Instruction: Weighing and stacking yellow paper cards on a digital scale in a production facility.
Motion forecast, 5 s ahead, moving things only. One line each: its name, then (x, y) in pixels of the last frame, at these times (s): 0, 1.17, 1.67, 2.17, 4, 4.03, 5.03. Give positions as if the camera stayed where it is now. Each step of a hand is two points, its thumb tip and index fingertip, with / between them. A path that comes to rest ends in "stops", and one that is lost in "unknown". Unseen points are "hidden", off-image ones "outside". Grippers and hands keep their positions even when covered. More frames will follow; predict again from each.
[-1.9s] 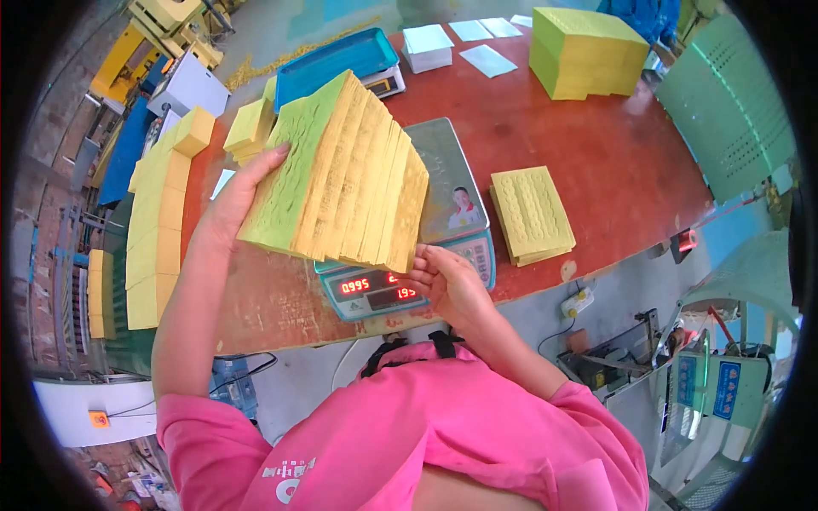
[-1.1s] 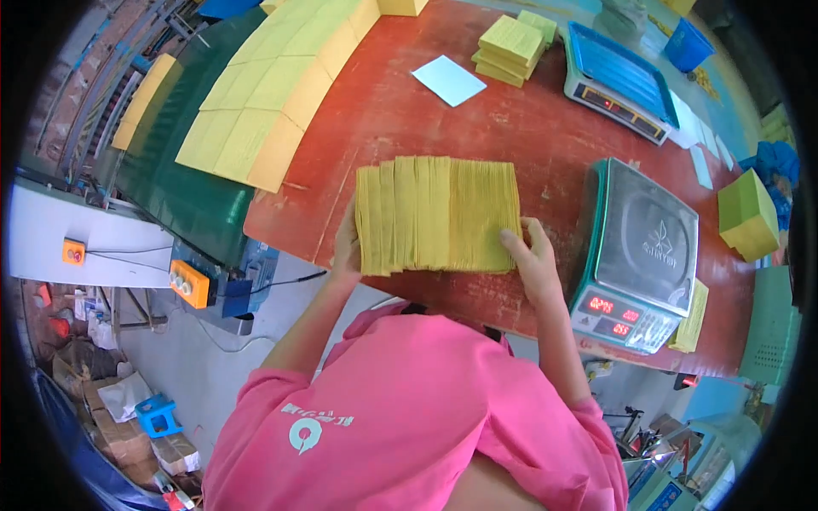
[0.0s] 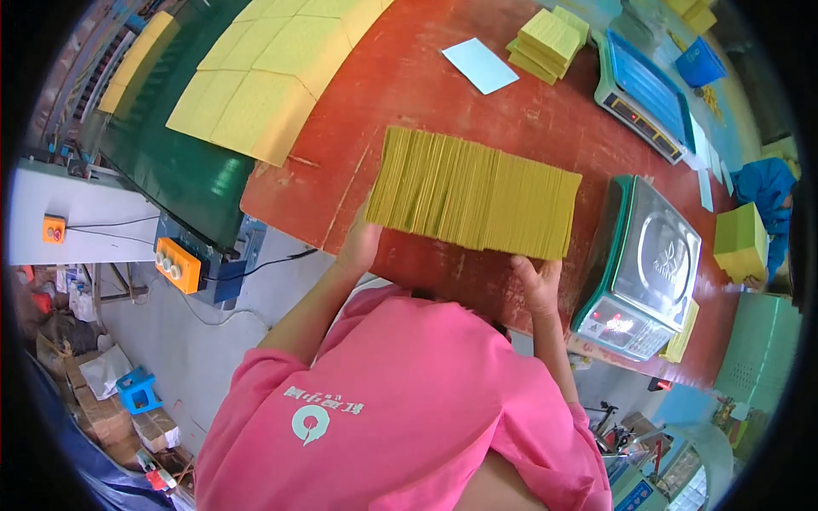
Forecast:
thick stack of yellow paper cards: (473, 194) (469, 184) (467, 180) (441, 170) (494, 246) (493, 246) (464, 215)
left hand: (380, 210)/(391, 192) (377, 194)/(391, 179) (370, 190)/(383, 174) (354, 200)/(363, 194) (472, 252)/(427, 183) (472, 252)/(425, 183) (472, 251)/(461, 179)
right hand: (511, 263)/(531, 228) (502, 247)/(531, 204) (502, 243)/(531, 205) (484, 235)/(532, 192) (535, 291)/(538, 257) (534, 290)/(538, 257) (509, 266)/(558, 236)

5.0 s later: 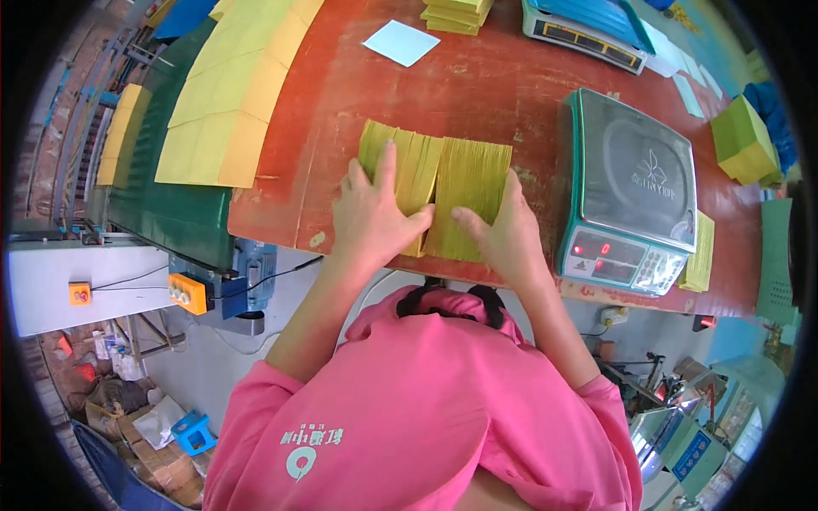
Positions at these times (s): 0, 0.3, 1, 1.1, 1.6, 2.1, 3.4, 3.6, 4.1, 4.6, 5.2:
thick stack of yellow paper cards: (400, 176) (395, 175) (387, 179) (381, 181) (338, 169) (360, 156) (743, 267) stops
medium stack of yellow paper cards: (470, 194) (484, 189) (481, 193) (485, 195) (475, 175) (494, 184) stops
small stack of yellow paper cards: (699, 253) (699, 253) (699, 253) (699, 253) (699, 253) (699, 253) (699, 253) (699, 253) (699, 253) (694, 256) (683, 328)
left hand: (421, 210)/(385, 144) (427, 207)/(392, 139) (420, 204)/(387, 140) (410, 201)/(378, 137) (315, 164)/(321, 133) (296, 159)/(330, 144) (722, 228)/(726, 239) (726, 223)/(728, 234) (729, 248)/(718, 240) (688, 229)/(686, 200) (692, 321)/(684, 269)
right hand: (460, 215)/(512, 173) (461, 204)/(521, 164) (451, 196)/(506, 142) (465, 195)/(514, 136) (508, 176)/(519, 148) (491, 204)/(497, 168) (745, 308)/(748, 289) (747, 296)/(745, 279) (723, 285)/(724, 277) (692, 308)/(694, 297) (679, 343)/(672, 325)

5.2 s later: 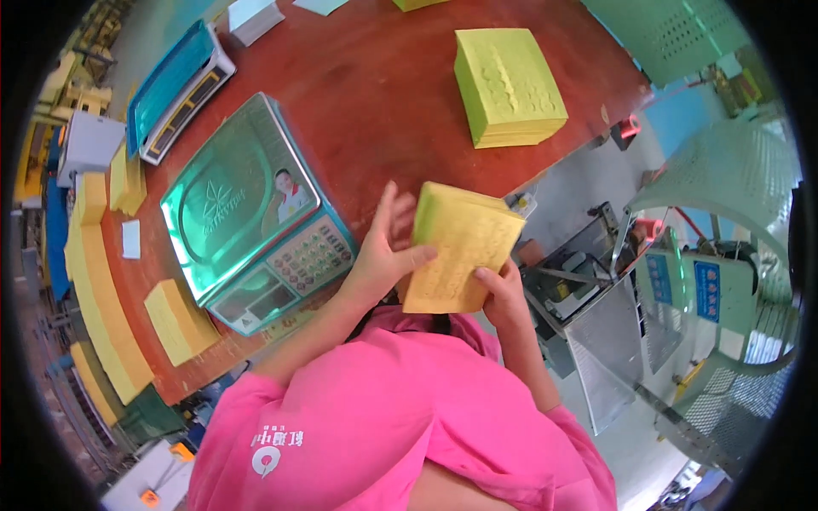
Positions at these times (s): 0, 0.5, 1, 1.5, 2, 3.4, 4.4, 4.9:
small stack of yellow paper cards: (460, 249) (471, 254) (430, 206) (443, 177) (429, 166) (570, 58) (436, 177) (459, 173)
left hand: (434, 251)/(395, 190) (443, 333)/(448, 249) (429, 221)/(385, 151) (429, 206)/(395, 141) (403, 208)/(397, 174) (472, 57)/(467, 58) (402, 201)/(400, 175) (380, 183)/(381, 181)
right hand: (475, 268)/(471, 240) (497, 263)/(469, 238) (447, 212)/(462, 157) (461, 203)/(466, 153) (459, 203)/(468, 160) (525, 66)/(532, 68) (462, 221)/(476, 179) (476, 208)/(476, 179)

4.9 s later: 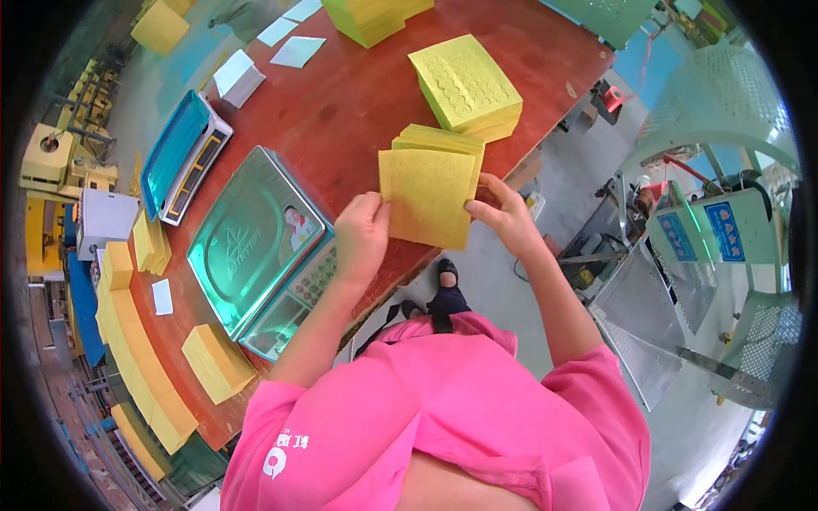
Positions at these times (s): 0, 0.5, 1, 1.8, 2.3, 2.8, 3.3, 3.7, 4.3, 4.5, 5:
small stack of yellow paper cards: (438, 172) (440, 184) (403, 191) (418, 178) (433, 175) (440, 176) (435, 182) (464, 67) (457, 63) (458, 65) (460, 69)
thin bunch of yellow paper cards: (426, 198) (362, 197) (389, 219) (402, 202) hidden hidden hidden hidden hidden hidden hidden
left hand: (380, 200)/(381, 198) (342, 198)/(348, 202) (392, 208)/(389, 196) (403, 174)/(410, 156) (411, 213)/(394, 159) (414, 209)/(400, 150) (406, 209)/(402, 166) (430, 83)/(437, 81) (426, 70)/(429, 77) (425, 70)/(426, 77) (431, 76)/(429, 81)
right hand: (468, 205)/(465, 180) (470, 203)/(466, 181) (449, 235)/(449, 197) (429, 224)/(463, 177) (455, 217)/(463, 168) (457, 221)/(481, 165) (453, 217)/(474, 173) (504, 55)/(502, 50) (487, 45)/(482, 56) (488, 48)/(483, 57) (492, 53)/(489, 61)

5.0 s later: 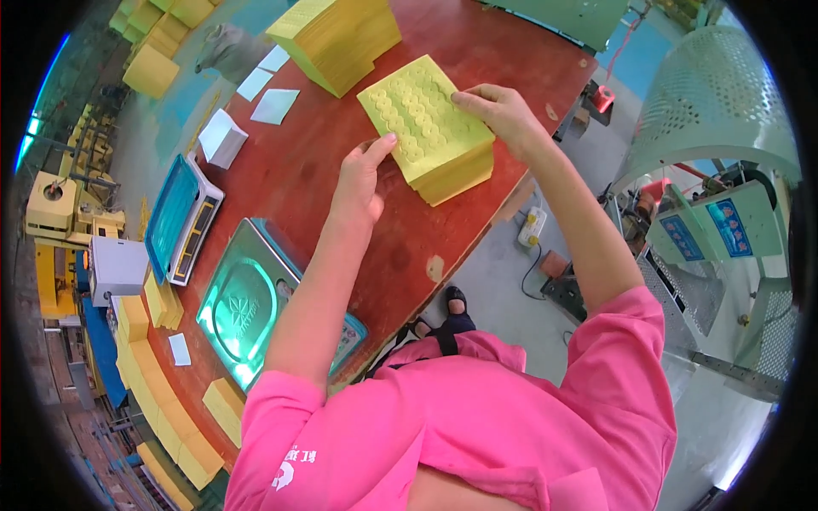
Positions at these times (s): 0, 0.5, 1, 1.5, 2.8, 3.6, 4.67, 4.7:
thick stack of yellow paper cards: (450, 172) (450, 172) (437, 190) (446, 230) (452, 180) (426, 157) (306, 221) (292, 230)
left hand: (393, 134)/(395, 135) (370, 126)/(377, 126) (402, 162)/(411, 167) (378, 219)/(400, 222) (387, 196)/(395, 190) (365, 201)/(365, 180) (238, 247)/(239, 213) (226, 256)/(233, 222)
right hand: (454, 96)/(455, 102) (476, 99)/(458, 108) (497, 231)/(491, 219) (505, 253)/(487, 252) (504, 156)/(501, 163) (481, 197)/(482, 173) (380, 195)/(349, 215) (371, 200)/(341, 220)

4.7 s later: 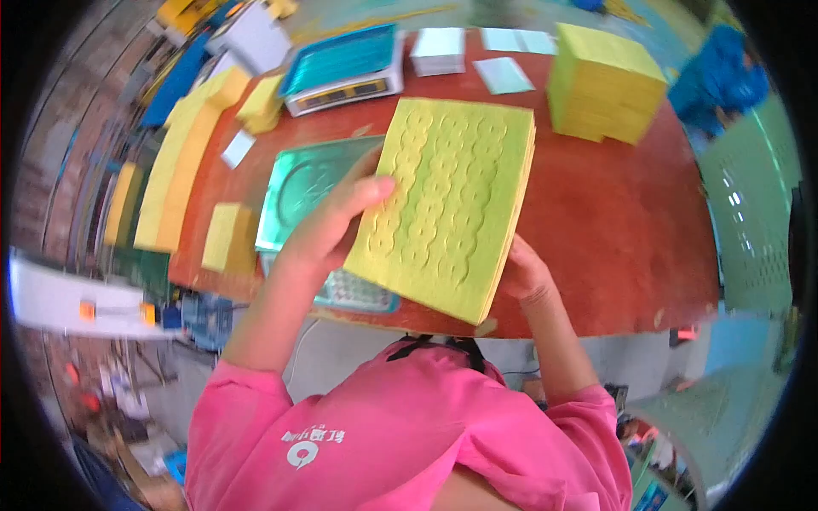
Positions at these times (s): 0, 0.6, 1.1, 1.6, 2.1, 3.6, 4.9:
thick stack of yellow paper cards: (444, 207) (500, 216) (537, 207) (536, 222) stops
medium stack of yellow paper cards: (229, 238) (229, 238) (229, 238) (229, 238) (227, 241) (206, 218) (206, 218)
stack of yellow paper cards: hidden hidden hidden hidden (168, 228) (168, 228) (190, 281)
left hand: (387, 180)/(407, 147) (436, 211)/(464, 193) (519, 195)/(520, 183) (232, 180)/(213, 169) (229, 232)/(243, 232) (169, 214)/(162, 207) (182, 285)/(174, 271)
right hand: (511, 245)/(470, 225) (537, 240)/(517, 226) (573, 237)/(559, 240) (471, 339)/(462, 331) (248, 281)/(260, 256) (204, 224)/(199, 199) (212, 306)/(212, 303)

